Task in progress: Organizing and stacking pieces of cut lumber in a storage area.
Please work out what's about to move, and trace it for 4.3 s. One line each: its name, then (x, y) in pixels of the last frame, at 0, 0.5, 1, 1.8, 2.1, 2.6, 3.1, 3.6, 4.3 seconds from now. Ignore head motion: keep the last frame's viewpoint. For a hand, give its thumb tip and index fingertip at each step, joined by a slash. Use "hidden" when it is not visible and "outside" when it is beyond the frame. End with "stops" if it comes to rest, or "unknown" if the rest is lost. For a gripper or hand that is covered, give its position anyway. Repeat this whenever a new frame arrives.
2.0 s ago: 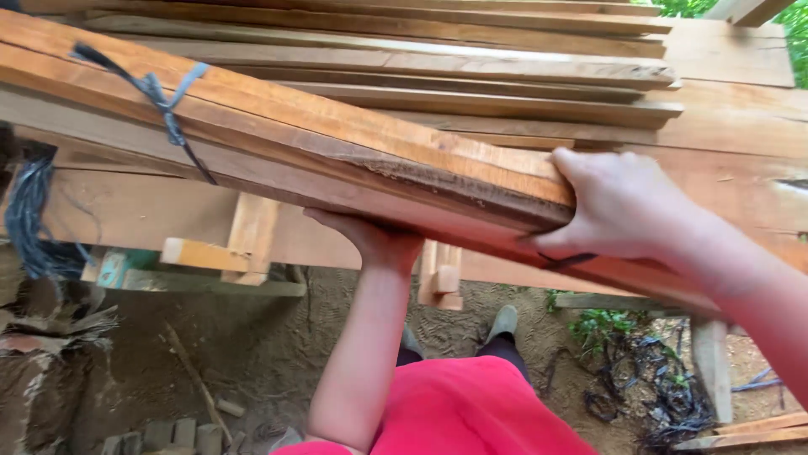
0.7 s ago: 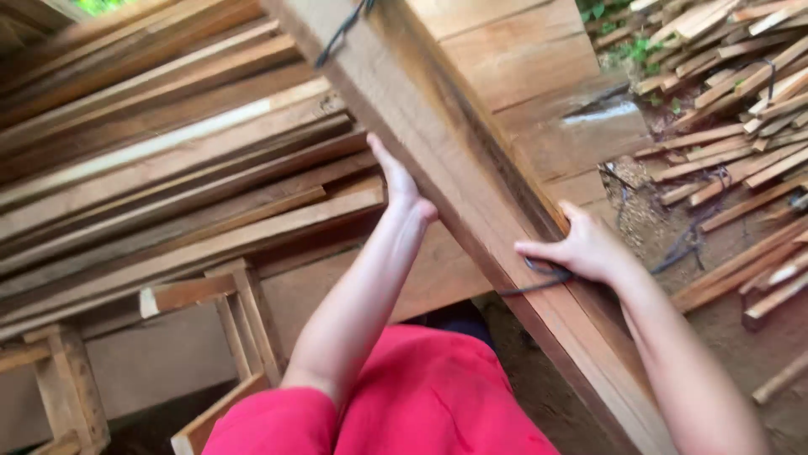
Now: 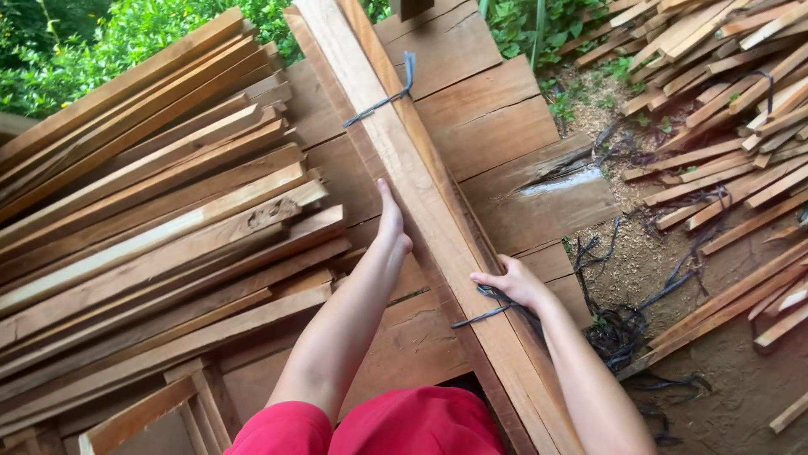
tied bundle of wooden slats: (432, 217) (423, 181) (425, 165) (430, 160) (433, 158) (424, 145) stops
left hand: (382, 162)/(398, 205) (378, 117)/(388, 161) (392, 94)/(390, 139) (441, 140)/(384, 140) (426, 154)/(387, 144) (301, 231)/(298, 219) (98, 376)/(99, 364) outside outside
right hand: (471, 283)/(482, 273) (458, 223)/(466, 225) (475, 192)/(491, 184) (440, 253)/(483, 210) (439, 253)/(483, 209) (383, 275)/(404, 231) (170, 385)/(163, 340) outside/(18, 454) (7, 432)/(49, 409)

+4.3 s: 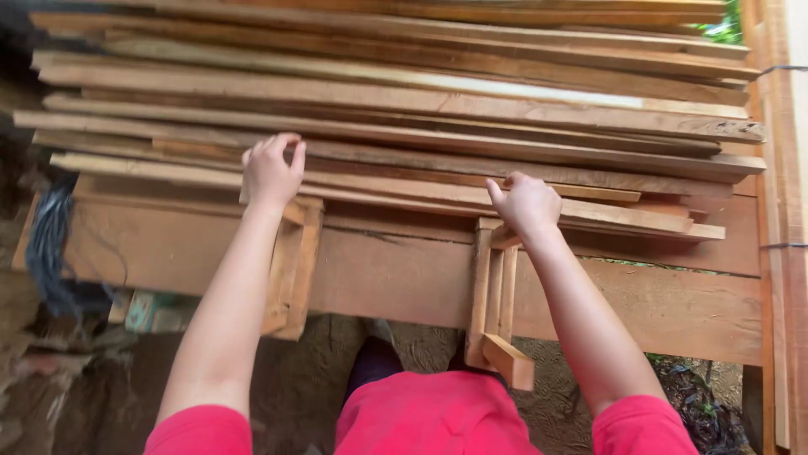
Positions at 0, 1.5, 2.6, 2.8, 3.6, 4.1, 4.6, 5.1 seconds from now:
left hand: (302, 145)/(299, 141) (287, 161)/(282, 160) (340, 137)/(327, 90) (348, 104)/(328, 93) (375, 32)/(360, 0) outside outside outside
right hand: (487, 185)/(506, 189) (484, 190)/(495, 188) (433, 137)/(449, 97) (428, 118)/(450, 102) (452, 38)/(481, 14) outside outside outside

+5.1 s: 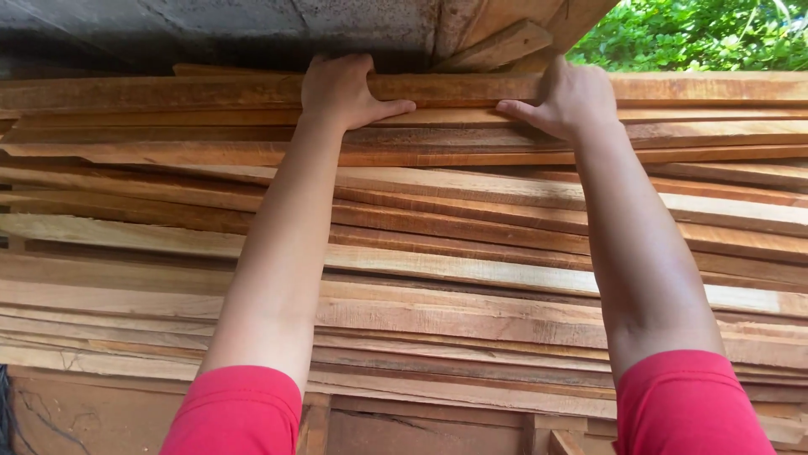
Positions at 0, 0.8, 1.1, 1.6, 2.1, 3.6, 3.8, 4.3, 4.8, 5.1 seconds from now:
short orange wooden slat: hidden hidden hidden (411, 333) (411, 333) (462, 188) (455, 328) (428, 448) outside outside
orange-brown slat with pointed end: hidden hidden hidden hidden hidden (460, 194) (453, 291) (462, 410) stops
long pale wooden slat: (442, 88) (446, 103) (460, 129) (443, 240) (432, 284) (399, 282) stops
left hand: (416, 110)/(365, 80) (422, 127)/(375, 100) (420, 169)/(375, 132) (392, 306)/(361, 242) (386, 332)/(365, 280) (368, 208)/(356, 141) (355, 289)/(345, 222) (365, 345)/(350, 305) outside outside
right hand: (499, 107)/(560, 69) (509, 127)/(547, 111) (526, 168)/(565, 148) (517, 311)/(556, 271) (493, 364)/(532, 303) (544, 207)/(588, 157) (537, 301)/(580, 250) (510, 365)/(532, 329) outside outside

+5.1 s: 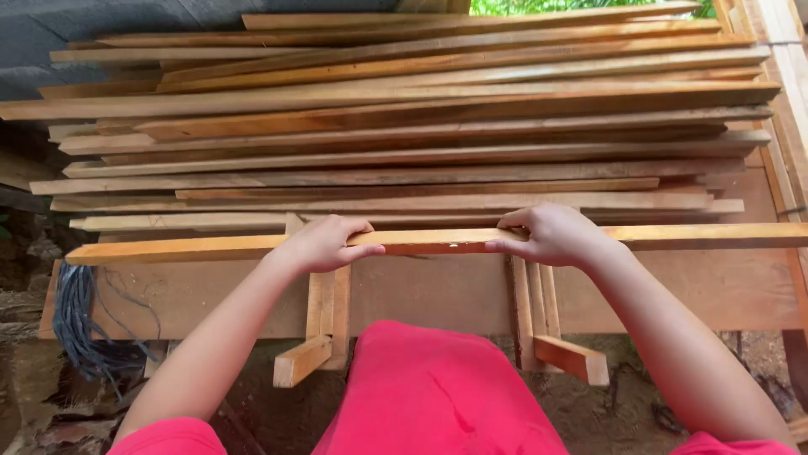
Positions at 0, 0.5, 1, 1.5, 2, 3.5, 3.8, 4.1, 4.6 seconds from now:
short orange wooden slat: (442, 240) (433, 255) (431, 257) (428, 274) (420, 315) (424, 335) stops
orange-brown slat with pointed end: (454, 111) (454, 111) (454, 111) (454, 111) (454, 111) (454, 111) (454, 111) (431, 122) (438, 161)
left hand: (380, 250)/(370, 243) (387, 268)/(382, 249) (389, 267)/(388, 251) (398, 277)/(387, 268) (390, 318)/(381, 305) (410, 249)/(408, 245) (390, 130)/(375, 103) (376, 142)/(372, 118) (377, 179)/(376, 149)
right hand: (491, 248)/(503, 239) (467, 267)/(476, 249) (462, 265)/(470, 251) (454, 275)/(469, 270) (446, 316)/(460, 307) (444, 199)/(449, 193) (468, 123)/(489, 96) (488, 136)/(498, 108) (500, 182)/(514, 153)

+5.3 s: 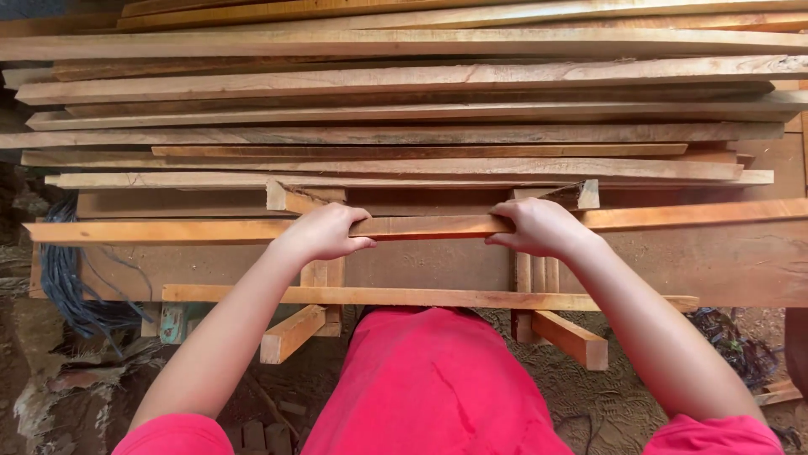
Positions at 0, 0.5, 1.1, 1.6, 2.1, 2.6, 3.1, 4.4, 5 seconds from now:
orange-brown slat with pointed end: (442, 226) (436, 226) (434, 248) (433, 291) (434, 266) (435, 270) (433, 265) (432, 272) (436, 281)
left hand: (366, 244)/(367, 225) (369, 234)/(376, 221) (395, 238)/(377, 246) (398, 282)/(378, 287) (398, 272)/(378, 262) (391, 280)/(381, 261) (390, 268)/(384, 256) (397, 295)/(386, 271) (394, 292)/(388, 274)
right hand: (495, 243)/(498, 220) (468, 239)/(469, 225) (440, 248)/(460, 247) (443, 293)/(463, 290) (448, 273)/(464, 261) (449, 276)/(456, 258) (448, 264)/(456, 254) (424, 284)/(430, 271) (422, 288)/(429, 272)

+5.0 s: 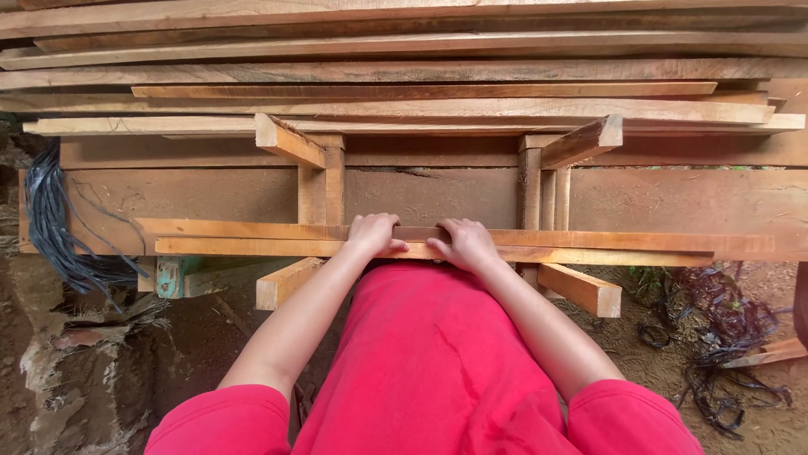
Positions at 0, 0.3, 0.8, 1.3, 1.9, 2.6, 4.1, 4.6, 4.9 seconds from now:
orange-brown slat with pointed end: (448, 235) (445, 235) (446, 236) (447, 235) (443, 236) (443, 233) (451, 208) stops
left hand: (404, 247)/(397, 229) (401, 245)/(396, 224) (403, 263)/(397, 226) (402, 262)/(396, 224) (403, 263)/(398, 220) (404, 259)/(400, 220) outside outside outside
right hand: (433, 243)/(440, 227) (438, 266)/(437, 222) (437, 267)/(438, 225) (433, 239)/(445, 231) (419, 239)/(426, 227) (427, 264)/(429, 221) outside outside outside

